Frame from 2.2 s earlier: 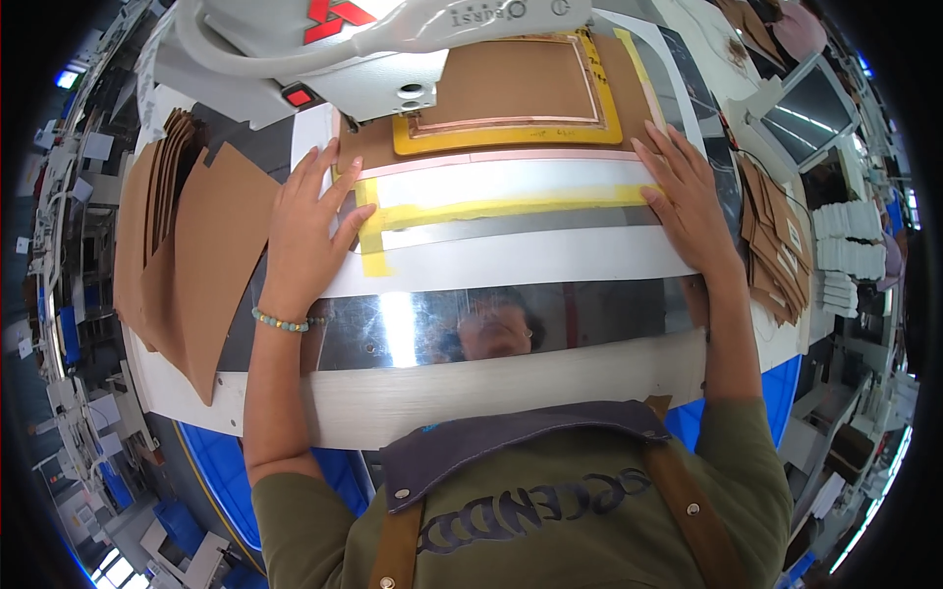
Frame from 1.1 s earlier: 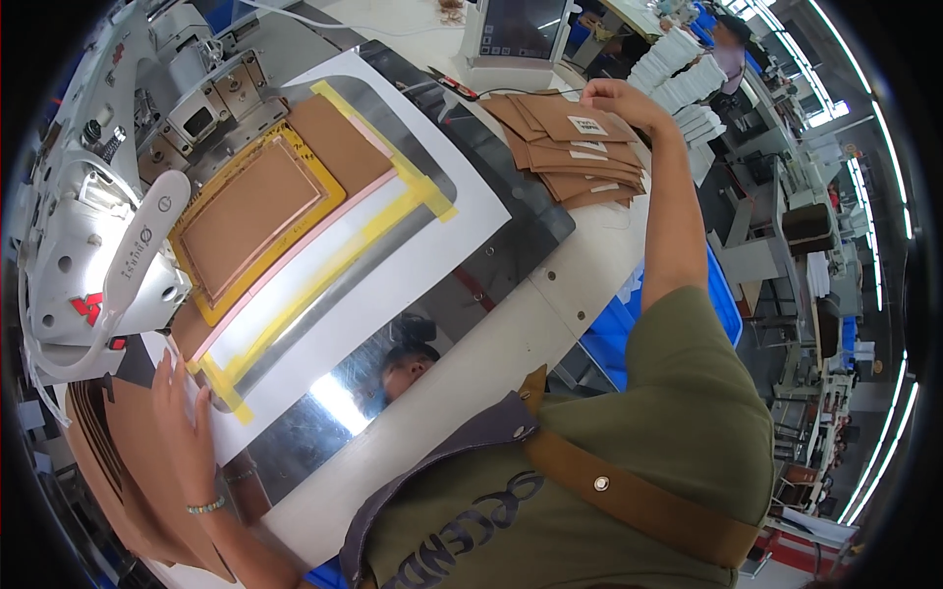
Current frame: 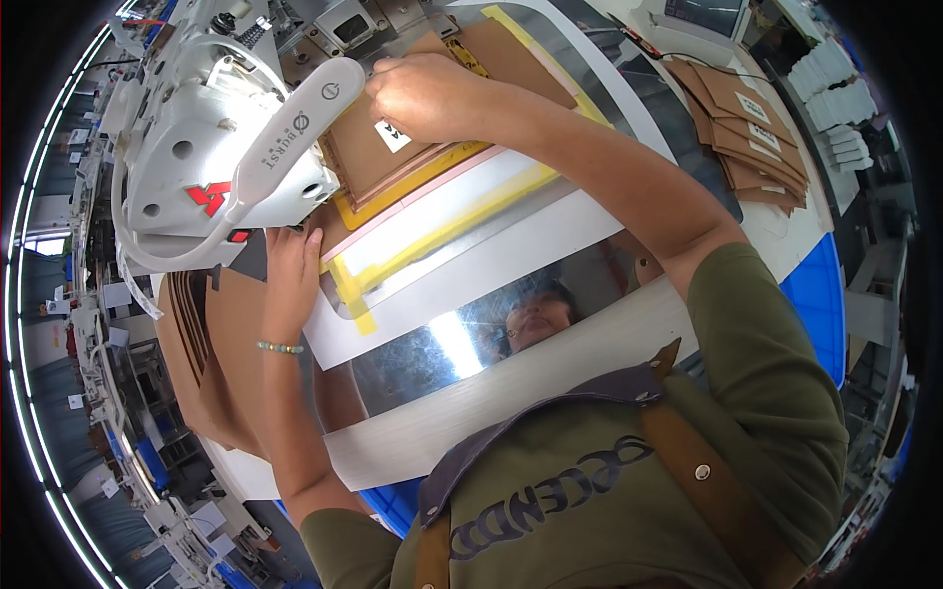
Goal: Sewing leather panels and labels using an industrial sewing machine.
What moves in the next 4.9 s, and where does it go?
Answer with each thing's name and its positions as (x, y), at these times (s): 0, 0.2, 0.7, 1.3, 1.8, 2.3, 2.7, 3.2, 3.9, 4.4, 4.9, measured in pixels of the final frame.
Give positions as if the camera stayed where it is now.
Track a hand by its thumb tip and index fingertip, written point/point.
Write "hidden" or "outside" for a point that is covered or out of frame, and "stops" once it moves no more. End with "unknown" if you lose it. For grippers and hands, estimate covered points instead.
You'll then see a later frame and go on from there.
large brown leather panel: (420, 155) (420, 155) (420, 155) (420, 155) (420, 155) (432, 111) (436, 107) (442, 122) (443, 186) (452, 186) (444, 188)
small brown piece with white label: (390, 130) (392, 130) (401, 132) (415, 119) (412, 125) (410, 124) (415, 120) (422, 138) (440, 194) stops
left hand: (317, 236)/(312, 218) (327, 211)/(330, 185) (333, 191)/(343, 161) (323, 172)/(323, 138) (326, 166)/(337, 138) (310, 159)/(313, 129) (316, 156)/(317, 124) (328, 182)/(332, 167) (323, 255)/(330, 239) (392, 247)/(399, 214) (420, 245)/(413, 198)
right hand: (395, 116)/(390, 118) (397, 121)/(388, 125) (396, 129)/(391, 134) (384, 181)/(364, 187) (384, 181)/(360, 192) (384, 176)/(361, 191) (384, 177)/(367, 190) (387, 153)/(369, 157) (396, 196)/(379, 203) (526, 141)/(495, 127) (532, 146)/(493, 128)

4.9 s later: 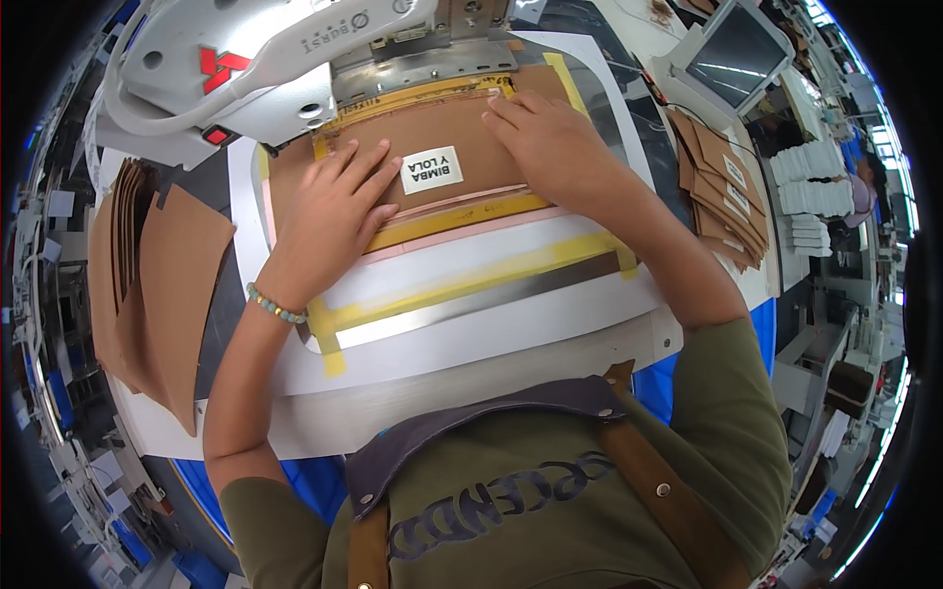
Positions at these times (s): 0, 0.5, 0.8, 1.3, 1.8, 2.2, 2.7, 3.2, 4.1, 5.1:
large brown leather panel: (427, 159) (423, 163) (419, 163) (405, 172) (364, 186) (329, 198) (325, 197) (322, 199) (312, 176) (310, 135)
small brown piece with white label: (429, 156) (423, 160) (419, 160) (406, 168) (364, 182) (326, 194) (320, 196) (316, 196) (306, 174) (302, 136)
left hand: (387, 208)/(395, 160) (391, 201)/(395, 154) (401, 195)/(400, 152) (424, 194)/(423, 153) (408, 193)/(408, 154) (375, 186)/(381, 154) (320, 236)/(333, 203) (365, 258)/(378, 208) (358, 224)/(371, 175) (259, 188)/(255, 155)
right hand: (524, 144)/(492, 117) (517, 138)/(494, 119) (514, 139)/(496, 124) (490, 145)/(472, 133) (449, 156)/(425, 140) (434, 169)/(412, 159) (443, 172)/(419, 165) (422, 173)/(381, 169) (498, 138)/(472, 124) (505, 129)/(481, 116)

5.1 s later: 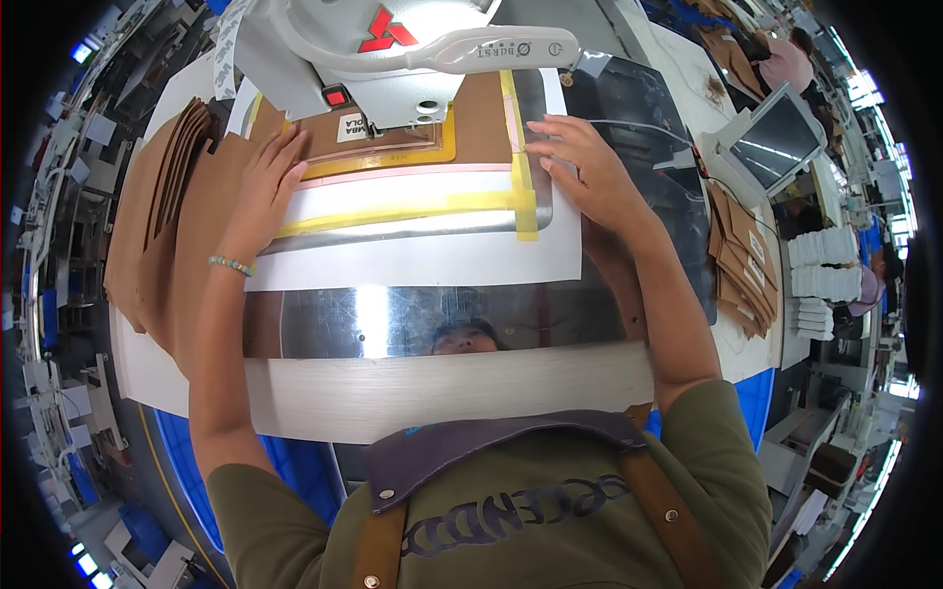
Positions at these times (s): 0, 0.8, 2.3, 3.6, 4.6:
large brown leather panel: (368, 125) (395, 140) (292, 137) (246, 436) hidden
small brown piece with white label: (361, 124) (391, 136) (303, 128) (249, 444) hidden
left hand: (300, 167)/(304, 134) (237, 188)/(227, 161) (223, 131)/(220, 128) (249, 441)/(230, 448) (409, 211)/(400, 186)
right hand: (552, 163)/(531, 147) (512, 248)/(483, 232) (485, 233)/(466, 212) (497, 219)/(474, 198) (491, 221)/(474, 208)

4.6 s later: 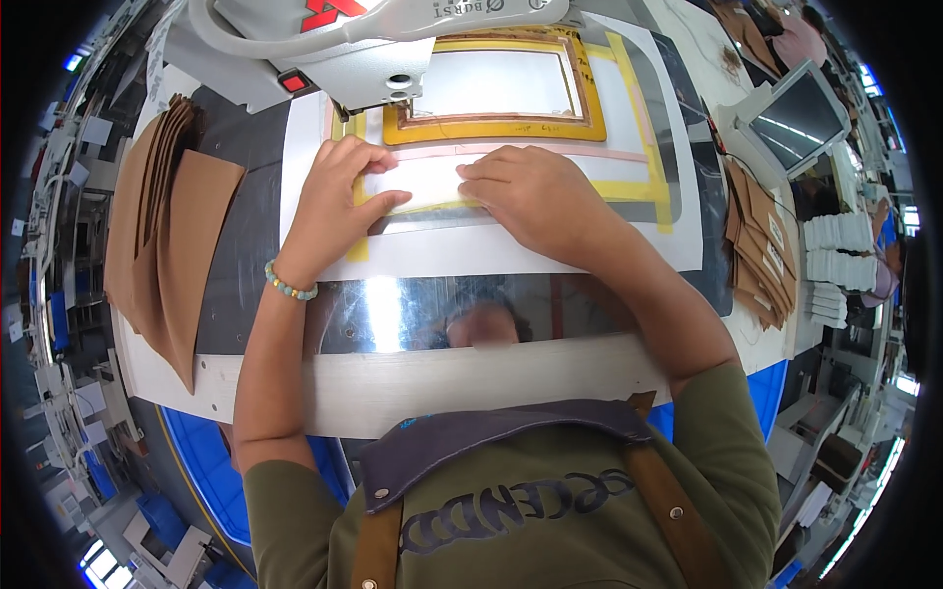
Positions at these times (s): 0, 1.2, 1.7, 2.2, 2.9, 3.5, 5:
white backing sheet: hidden (567, 74) (484, 85) (493, 102) (490, 88) stops
left hand: (399, 193)/(389, 166) (361, 166)/(364, 137) (407, 191)/(387, 140) (408, 190)/(389, 141) (411, 189)/(389, 129) (400, 183)/(384, 136) (407, 179)/(387, 128)
right hand: (488, 200)/(469, 187) (546, 33)/(532, 30) (473, 102)/(458, 101) (455, 112)/(451, 98) (528, 115)/(532, 104) (549, 90)/(548, 89) (574, 92)/(575, 102)

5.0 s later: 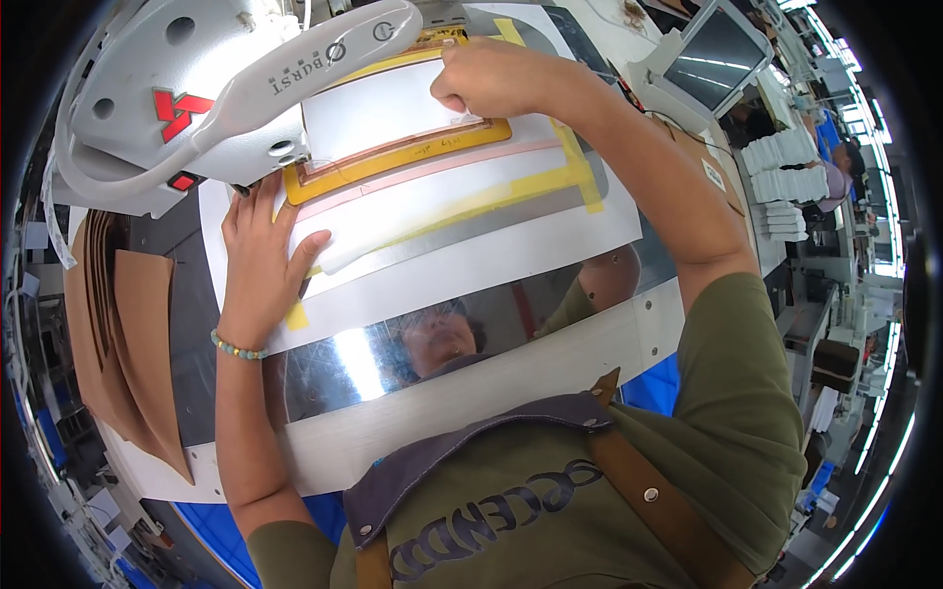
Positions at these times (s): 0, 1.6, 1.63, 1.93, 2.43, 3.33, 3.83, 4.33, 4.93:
large brown leather panel: (144, 350) (162, 363) (168, 363) (164, 354) (169, 329) (197, 253) (242, 216) (397, 109) (397, 111)
left hand: (326, 232)/(295, 185) (217, 318)/(209, 292) (233, 322)/(226, 295) (238, 361)/(222, 339) (191, 444)/(184, 434) (155, 369)/(150, 360) (170, 338)/(167, 321) (261, 233)/(274, 201) (268, 250)/(267, 208)
right hand: (471, 96)/(474, 106) (411, 177)/(386, 178) (398, 200)/(371, 201) (302, 302)/(282, 301) (289, 281)/(280, 284) (324, 242)/(328, 243) (395, 203)/(398, 200) (564, 136)/(566, 138) (542, 177)/(543, 129)

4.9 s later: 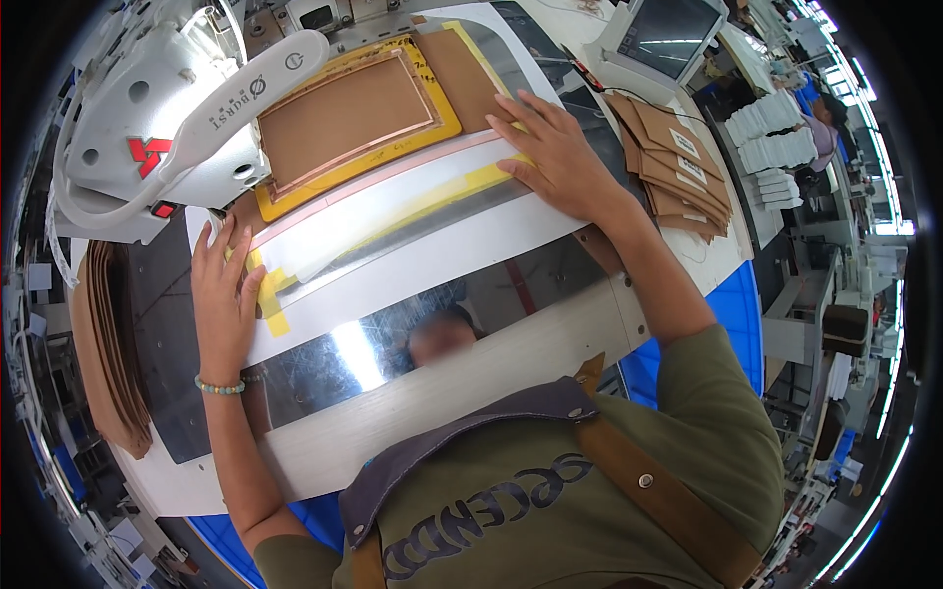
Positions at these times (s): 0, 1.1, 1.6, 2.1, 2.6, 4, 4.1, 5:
large brown leather panel: (351, 124) (327, 131) (346, 125) (346, 121) (356, 131) stops
small brown piece with white label: (675, 140) (675, 140) (675, 140) (675, 140) (675, 140) (711, 105) (657, 64) (330, 135)
left hand: (250, 267)/(246, 228) (259, 272)/(247, 237) (249, 279)/(242, 241) (250, 277)/(244, 238) (251, 273)/(243, 241) (199, 297)/(196, 266) (198, 300)/(195, 269) (247, 201)/(251, 184)
right hand: (499, 166)/(497, 120) (505, 163)/(495, 122) (499, 170)/(488, 127) (497, 174)/(493, 123) (503, 174)/(501, 122) (708, 111)/(698, 91) (657, 83)/(641, 60) (338, 129)/(327, 130)

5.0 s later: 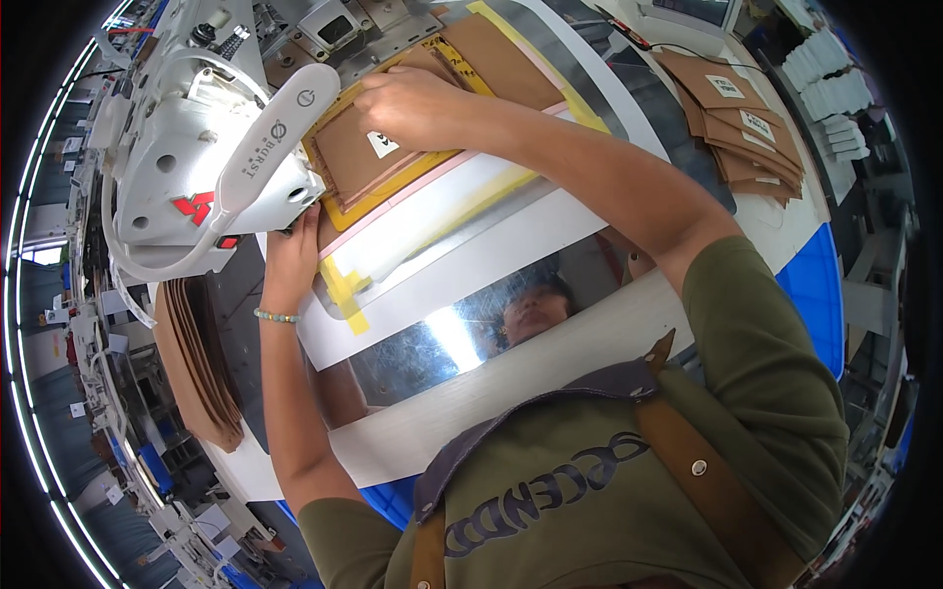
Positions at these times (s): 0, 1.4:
small brown piece with white label: (383, 135) (401, 122)
left hand: (314, 210)/(315, 192) (314, 177)/(322, 144)
right hand: (390, 128)/(379, 131) (380, 176)/(353, 201)

